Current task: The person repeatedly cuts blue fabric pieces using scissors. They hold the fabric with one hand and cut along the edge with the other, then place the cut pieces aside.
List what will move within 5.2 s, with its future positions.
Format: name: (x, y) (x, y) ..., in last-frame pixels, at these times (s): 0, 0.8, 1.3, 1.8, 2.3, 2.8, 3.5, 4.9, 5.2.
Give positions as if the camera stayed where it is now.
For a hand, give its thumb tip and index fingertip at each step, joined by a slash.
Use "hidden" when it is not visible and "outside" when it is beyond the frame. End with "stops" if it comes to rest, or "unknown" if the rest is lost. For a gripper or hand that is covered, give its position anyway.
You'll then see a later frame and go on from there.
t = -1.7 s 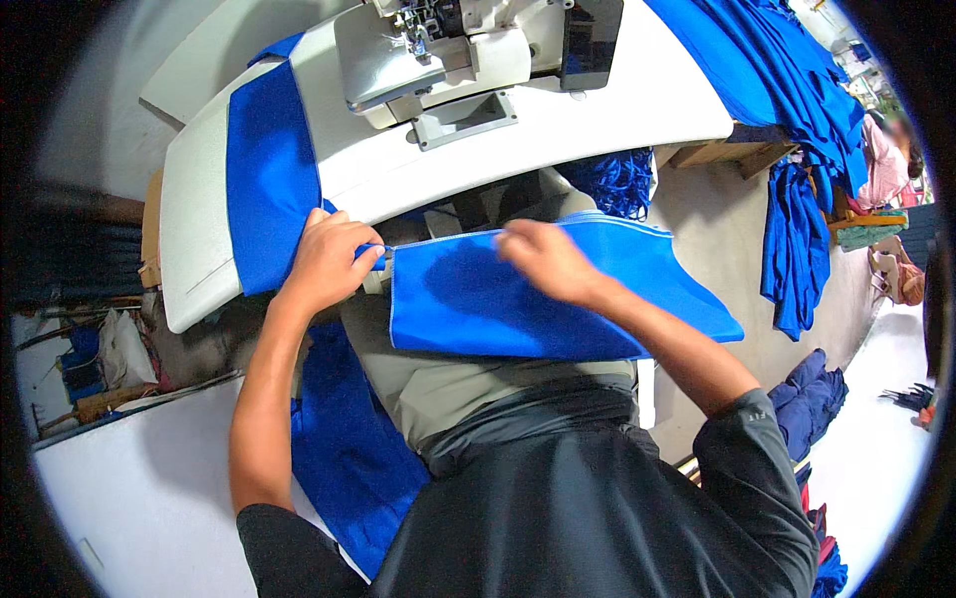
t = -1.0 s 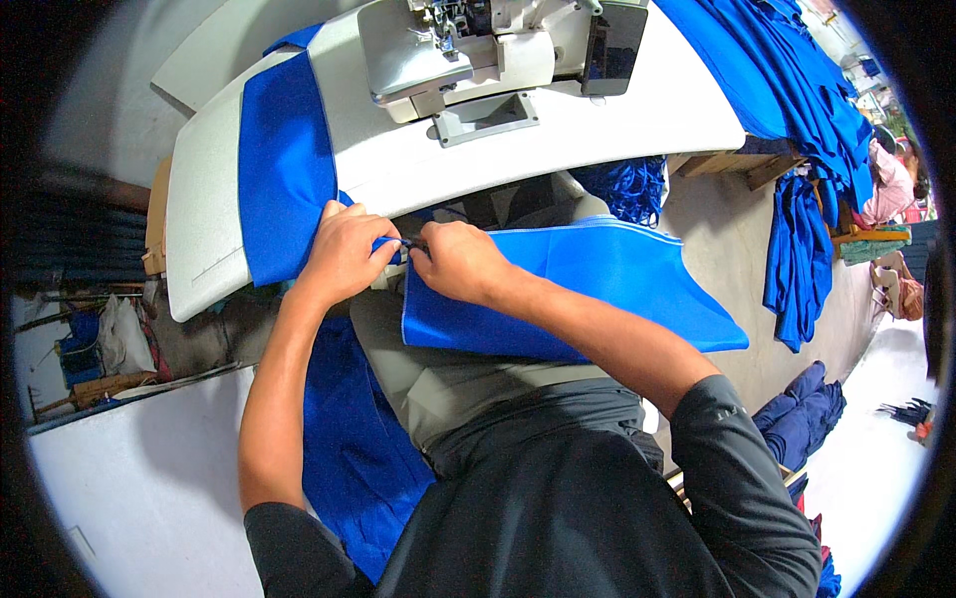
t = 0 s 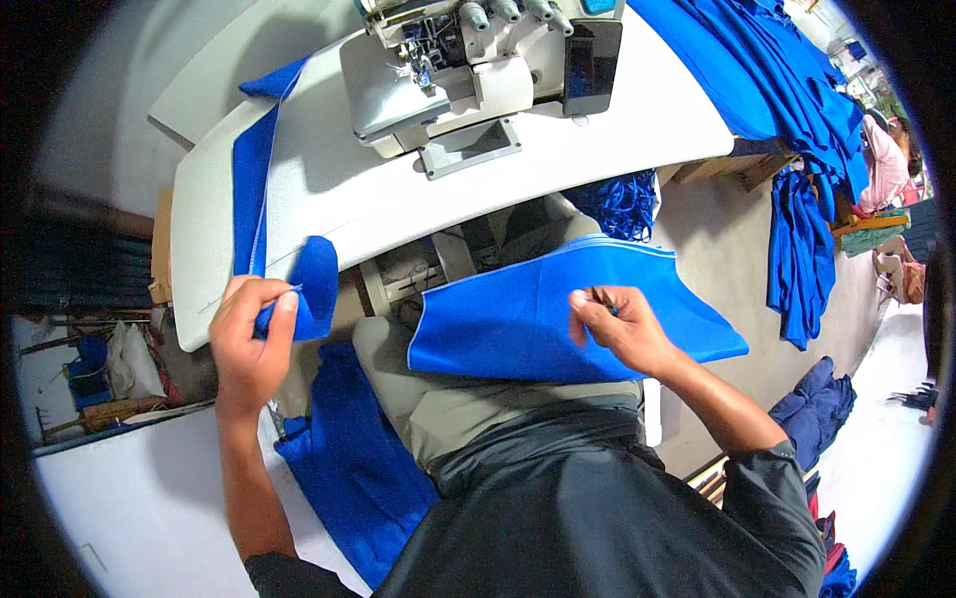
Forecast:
small black thread snips: (605, 300) hidden hidden hidden hidden (413, 276) (427, 277) hidden hidden
blue fabric piece: (261, 239) (600, 430) (556, 315) (549, 312) (591, 310) stops
blue fabric piece: (275, 81) (313, 145) (286, 192) (284, 190) (283, 197) (281, 199) (283, 188) (412, 279) (411, 277)
left hand: (293, 295)/(292, 294) (372, 227)/(375, 245) (381, 249)/(358, 263) (382, 273)/(376, 272) (388, 276)/(382, 273) (389, 278)/(384, 272) (372, 283)/(366, 280) (554, 371)/(552, 336) (556, 374)/(550, 339)
right hand: (560, 313)/(563, 326) (830, 508)/(764, 516) (687, 280)/(690, 274) (672, 290)/(677, 282) (504, 267)/(517, 276) (410, 285)/(429, 278) (428, 298)/(438, 284) (668, 323)/(667, 307) (673, 318)/(672, 304)

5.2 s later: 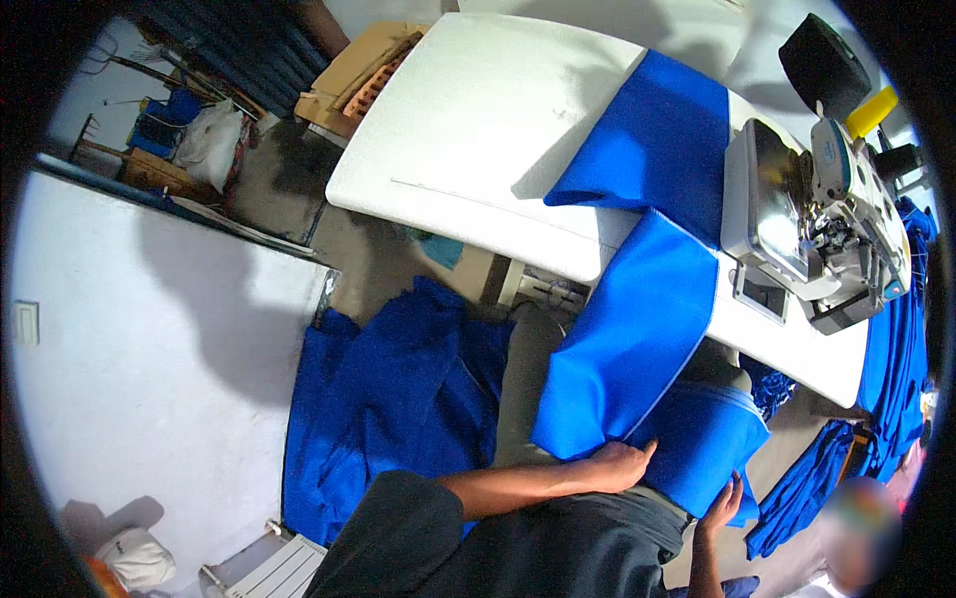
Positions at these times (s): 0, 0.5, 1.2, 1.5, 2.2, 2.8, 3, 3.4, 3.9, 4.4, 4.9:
small black thread snips: hidden (726, 478) (772, 475) (809, 593) (776, 485) hidden hidden hidden hidden (657, 378) (631, 347)
blue fabric piece: (630, 332) (638, 340) (618, 327) (540, 253) (700, 360) (713, 507) (681, 533) (749, 478) (744, 463) stops
blue fabric piece: (657, 142) (657, 142) (657, 142) (657, 142) (657, 142) (657, 142) (616, 179) (616, 196) (635, 208) (638, 210) (646, 211)
left hand: (639, 469)/(652, 439) (636, 453)/(643, 429) (626, 431)/(625, 412) (602, 341)/(603, 322) (759, 453)/(778, 430) (716, 351)/(689, 353) (628, 295)/(594, 299) (640, 318)/(609, 314) (622, 341)/(616, 333) stops
right hand: (731, 483)/(735, 472) (722, 484)/(727, 471) (765, 471)/(754, 477) outside/(792, 589) (755, 497)/(744, 474) outside/(742, 590) (792, 590)/(781, 582) (749, 456)/(751, 452) (764, 446)/(762, 446) (655, 385)/(655, 388) (626, 357)/(635, 359)

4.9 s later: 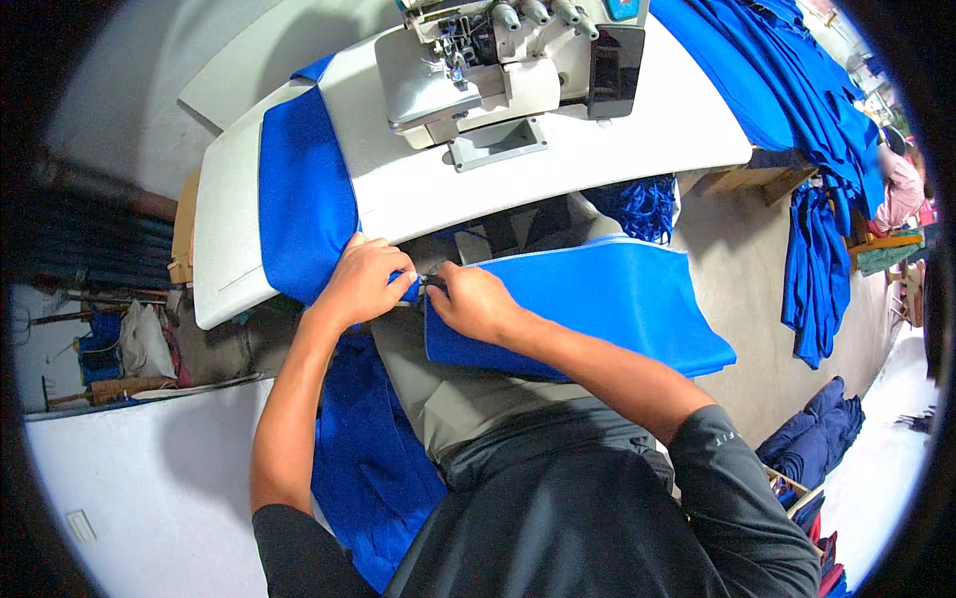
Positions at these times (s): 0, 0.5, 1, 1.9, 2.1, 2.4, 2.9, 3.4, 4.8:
small black thread snips: (433, 281) (433, 285) (606, 315) hidden hidden hidden hidden (434, 277) (612, 349)
blue fabric piece: (306, 194) (307, 194) (312, 210) (690, 338) (614, 309) (590, 311) (575, 302) stops
blue fabric piece: (312, 69) (312, 69) (312, 69) (284, 187) (281, 198) (293, 193) (299, 198) (299, 197) (411, 230)
left hand: (410, 279)/(404, 279) (410, 279)/(404, 278) (376, 290)/(371, 291) (337, 231)/(317, 256) (383, 238)/(356, 258) (393, 265)/(378, 267) (404, 270)/(399, 265) (406, 270)/(400, 265) (585, 338)/(570, 331)
right hand: (431, 291)/(450, 287) (434, 299)/(452, 299) (564, 320)/(561, 335) (805, 317)/(790, 310) (717, 269)/(717, 265) (684, 277)/(688, 273) (622, 245)/(622, 257) (434, 287)/(452, 279) (569, 363)/(575, 341)

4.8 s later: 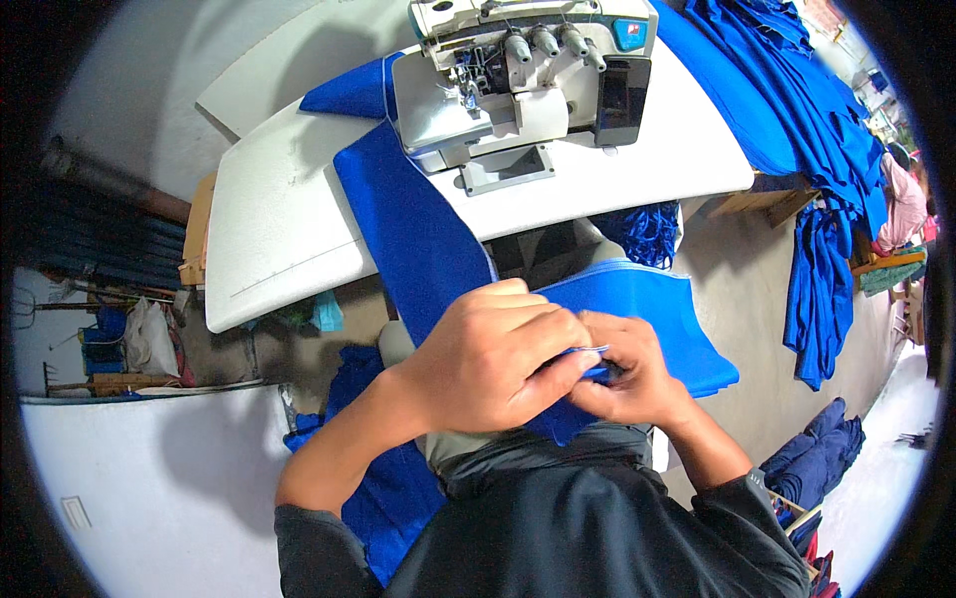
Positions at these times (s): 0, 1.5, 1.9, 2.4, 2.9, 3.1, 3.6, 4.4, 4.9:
small black thread snips: (609, 371) hidden hidden (450, 297) (447, 299) (482, 318) (609, 360) hidden hidden
blue fabric piece: (426, 254) (575, 334) (575, 334) (575, 334) (575, 334) (575, 334) (575, 334) (575, 334) hidden
blue fabric piece: (351, 90) (324, 206) (321, 209) (321, 210) (320, 209) (317, 211) (374, 261) (590, 416) (572, 336)
blue fabric piece: hidden (347, 90) (347, 90) (347, 90) (347, 90) (347, 90) (347, 90) (300, 204) (326, 201)
left hand: (583, 361)/(569, 353) (418, 293)/(410, 289) (420, 293)/(413, 290) (422, 292)/(416, 290) (424, 292)/(417, 289) (410, 291)/(403, 287) (496, 367)/(486, 364) (325, 257)/(311, 284) (405, 277)/(385, 284)
right hand: (568, 383)/(575, 362) (702, 281)/(706, 289) (525, 295)/(530, 304) (447, 306)/(465, 305) (444, 310)/(461, 312) (471, 327)/(490, 329) (550, 389)/(536, 335) (810, 364)/(792, 371) (685, 307)/(689, 301)

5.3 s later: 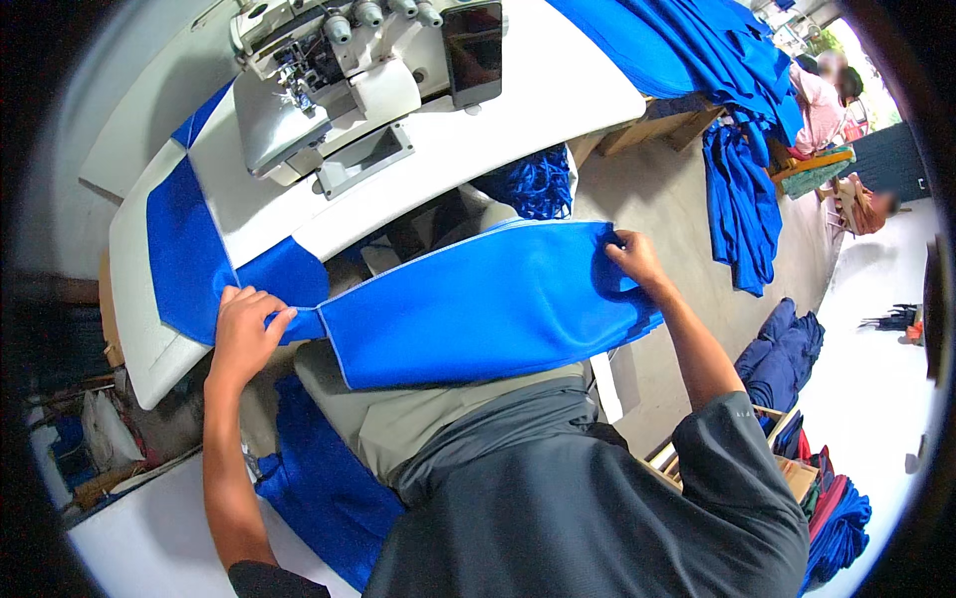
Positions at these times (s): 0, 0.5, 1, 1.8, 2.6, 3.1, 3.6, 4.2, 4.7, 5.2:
small black thread snips: hidden hidden hidden hidden (424, 270) (463, 361) hidden hidden hidden hidden
blue fabric piece: (485, 303) (489, 304) (517, 287) (517, 287) (517, 287) (517, 287) (517, 287) (517, 287) hidden hidden
blue fabric piece: (188, 257) (194, 256) (185, 265) (181, 257) (153, 287) (297, 256) (223, 285) (550, 461) (496, 310) (459, 320)
blue fabric piece: (197, 120) (197, 120) (197, 120) (197, 120) (197, 120) (197, 120) (197, 120) (195, 206) (194, 243) (192, 244)
left hand: (291, 313)/(281, 315) (295, 317)/(285, 318) (301, 314)/(291, 314) (294, 313)/(286, 312) (199, 334)/(194, 335) (412, 321)/(395, 321) (479, 332)/(439, 320) (214, 276)/(213, 303) (291, 290)/(271, 307) (303, 309)/(297, 308)
right hand: (607, 249)/(612, 238) (602, 240)/(606, 232) (403, 298)/(415, 299) (347, 333)/(352, 331) (391, 282)/(405, 300) (453, 387)/(473, 366) (487, 364)/(482, 342) (777, 412)/(744, 398) (594, 250)/(599, 244) (611, 208)/(613, 218)

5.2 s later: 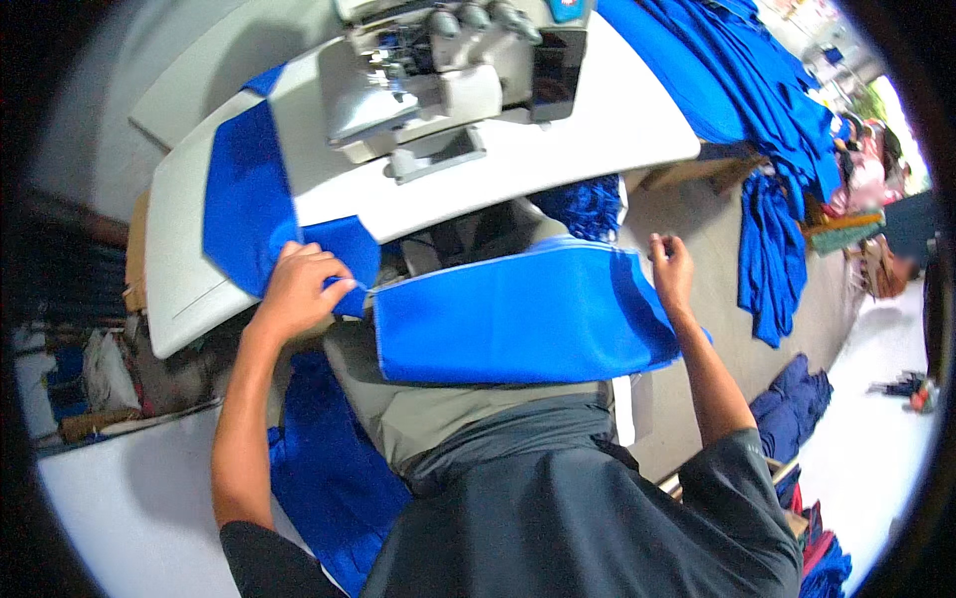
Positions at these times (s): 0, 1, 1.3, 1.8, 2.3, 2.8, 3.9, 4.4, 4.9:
small black thread snips: hidden (387, 291) (381, 291) (556, 308) (582, 346) hidden hidden hidden (378, 285)
blue fabric piece: (249, 202) (240, 207) (240, 207) (224, 223) (298, 229) (556, 389) (515, 315) stops
blue fabric piece: (264, 81) (264, 81) (264, 81) (264, 81) (264, 81) (273, 141) (251, 211) stops
left hand: (349, 287)/(342, 285) (352, 284)/(347, 284) (353, 284)/(346, 283) (236, 298)/(235, 298) (512, 331)/(500, 318) (315, 228)/(312, 245) (353, 287)/(343, 286) stops
right hand: (652, 239)/(653, 249) (386, 302)/(400, 297) (381, 303)/(397, 300) (527, 317)/(541, 332) (535, 384)/(531, 339) (725, 444)/(726, 438) (648, 247)/(653, 253) (400, 301)/(418, 299) (376, 296)/(396, 291)

